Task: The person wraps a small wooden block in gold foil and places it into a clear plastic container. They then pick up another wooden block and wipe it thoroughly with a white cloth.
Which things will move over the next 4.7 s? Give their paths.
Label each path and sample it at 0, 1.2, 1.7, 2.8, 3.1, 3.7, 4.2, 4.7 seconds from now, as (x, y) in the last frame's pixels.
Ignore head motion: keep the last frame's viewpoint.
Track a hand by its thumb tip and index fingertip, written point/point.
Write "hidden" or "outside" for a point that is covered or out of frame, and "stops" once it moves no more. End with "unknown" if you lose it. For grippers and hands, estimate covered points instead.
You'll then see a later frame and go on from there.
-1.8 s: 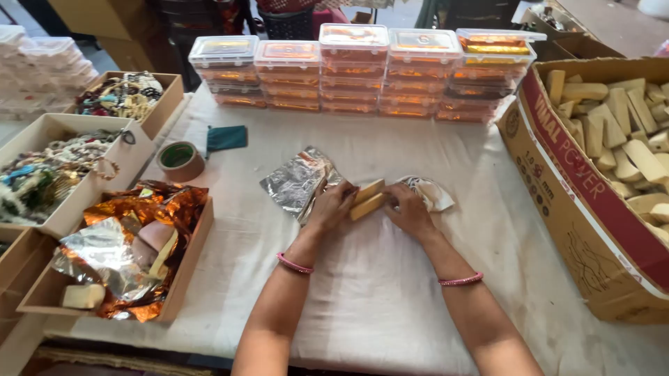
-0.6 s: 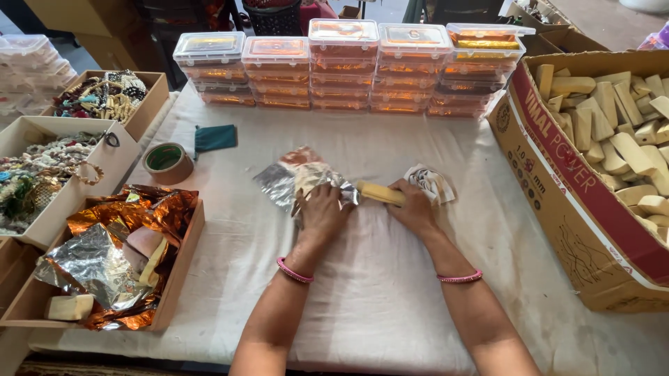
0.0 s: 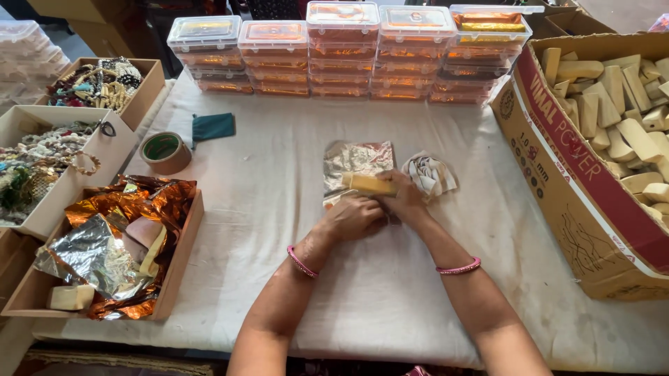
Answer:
left hand: (382, 223)/(381, 214) (358, 198)/(357, 178) (354, 192)/(354, 180) (361, 218)/(359, 191) (356, 202)/(356, 189) (353, 201)/(347, 188) (353, 202)/(344, 196) (354, 199)/(347, 189)
right hand: (374, 196)/(381, 178) (381, 195)/(386, 182) (378, 192)/(390, 182) (377, 195)/(378, 190) (377, 193)/(381, 189) (381, 198)/(383, 193) (382, 204)/(382, 200) (383, 188)/(386, 183)

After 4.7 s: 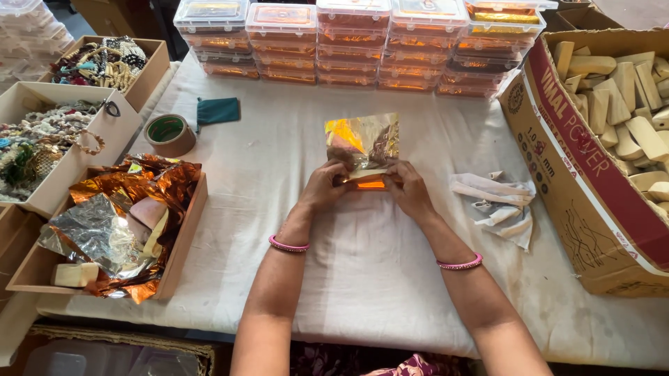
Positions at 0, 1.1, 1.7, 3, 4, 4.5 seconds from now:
gold and silver foil sheet: (363, 151) (368, 171) (362, 167) (362, 168) (368, 174) (369, 179)
left hand: (355, 188)/(348, 178) (358, 180)/(350, 178) (353, 176)/(350, 174) (364, 202)/(358, 182) (367, 198)/(361, 183) (367, 198)/(365, 182)
right hand: (384, 179)/(388, 174) (381, 180)/(386, 183) (375, 183)/(377, 179) (366, 193)/(364, 178) (376, 197)/(379, 184) (375, 192)/(382, 184)

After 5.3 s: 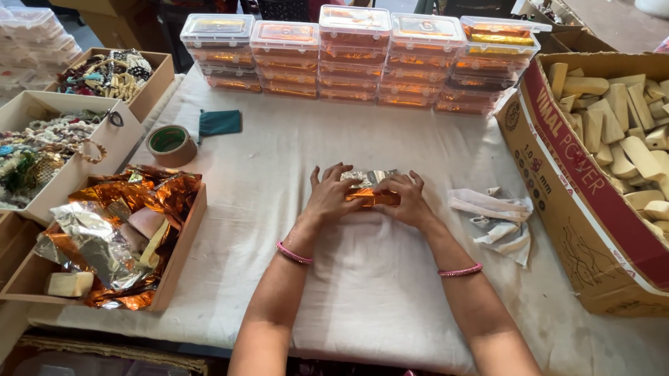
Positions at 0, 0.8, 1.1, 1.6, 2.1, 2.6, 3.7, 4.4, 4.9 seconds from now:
gold and silver foil sheet: (370, 191) (374, 194) (377, 197) (367, 189) (369, 191) (362, 191) (368, 183) (372, 188) (351, 186)
left hand: (363, 205)/(358, 188) (365, 193)/(366, 184) (367, 192)/(366, 188) (363, 193)/(362, 185) (362, 195)/(360, 189) (349, 192)/(353, 188) (346, 191)/(337, 187) (359, 203)/(362, 183) (145, 242)/(121, 224)
right hand: (377, 210)/(378, 195) (364, 174)/(370, 180) (378, 194)/(377, 187) (379, 189)/(375, 184) (379, 198)/(371, 190) (381, 198)/(372, 187) (390, 191)/(384, 180) (383, 193)/(377, 182) (373, 188)/(369, 184)

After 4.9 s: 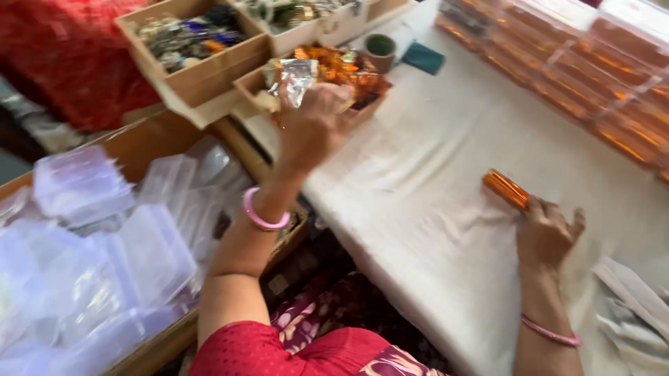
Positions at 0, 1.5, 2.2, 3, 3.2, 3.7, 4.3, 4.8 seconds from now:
gold and silver foil sheet: (512, 192) (617, 210) (574, 201) outside outside (554, 201) (560, 200) (568, 200)
clear plastic hinged container: hidden (541, 201) (541, 190) (570, 208) (570, 198) (570, 203) (570, 212) (578, 213)
left hand: (354, 111)/(352, 87) (532, 193)/(559, 157) (515, 204)/(532, 135) (511, 222)/(559, 162) (516, 219)/(544, 153) (532, 213)/(545, 164) (540, 203)/(557, 191) (541, 192)/(550, 183)
right hand: (535, 209)/(533, 202) (602, 234)/(625, 226) (569, 225)/(581, 213) outside outside (565, 215)/(568, 202) (571, 213)/(572, 205) (580, 209)/(580, 199)

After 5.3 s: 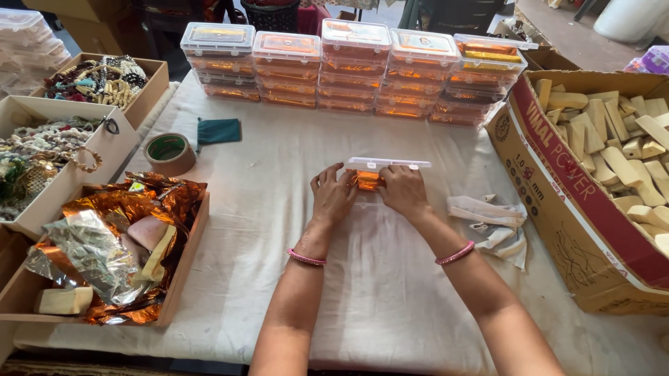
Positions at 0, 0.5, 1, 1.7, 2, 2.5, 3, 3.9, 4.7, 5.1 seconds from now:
gold and silver foil sheet: (369, 181) (381, 174) (387, 129) (380, 127) stops
clear plastic hinged container: (387, 181) (382, 176) (388, 135) (381, 133) stops
pale wooden block: hidden hidden hidden hidden hidden hidden hidden (652, 193) (582, 153) (582, 153)
left hand: (355, 186)/(354, 172) (330, 180)/(332, 176) (338, 183)/(338, 183) (328, 190)/(326, 189) (324, 194)/(322, 192) (331, 188)/(329, 187) (329, 190)/(327, 189) (327, 189)/(327, 188) (329, 189)/(327, 187) (334, 176)/(332, 174)
right hand: (377, 185)/(381, 175) (385, 197)/(379, 182) (382, 145)/(380, 142) (611, 147)/(629, 142) (574, 163)/(574, 151) (595, 165)/(612, 145) outside (658, 190)/outside (631, 205)/(634, 193) (576, 112)/(593, 101)

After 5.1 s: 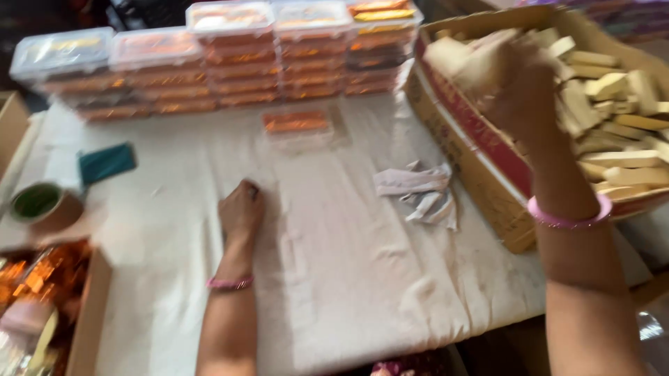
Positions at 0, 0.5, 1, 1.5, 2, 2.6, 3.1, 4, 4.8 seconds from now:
white wiping cloth: (418, 192) (418, 192) (401, 192) (261, 210) (257, 230) (258, 230) (276, 217) (291, 196) (282, 221)
pair of pale wooden blocks: (460, 63) (278, 202) (290, 214) (286, 196) (281, 179) (285, 174) (279, 186) (291, 203) hidden
left hand: (256, 192)/(253, 190) (264, 182)/(259, 181) (292, 222)/(278, 200) (268, 191)/(286, 180) (264, 186)/(278, 168) (270, 181)/(281, 165) (272, 177)/(279, 164) (286, 180)/(294, 171) (287, 184)/(296, 172)
right hand: (465, 76)/(477, 61) (273, 221)/(283, 194) (378, 188)/(390, 180) (273, 227)/(269, 199) (279, 234)/(271, 227) (279, 234)/(269, 212) (292, 211)/(284, 200) (311, 195)/(306, 177) (301, 208)/(293, 189)

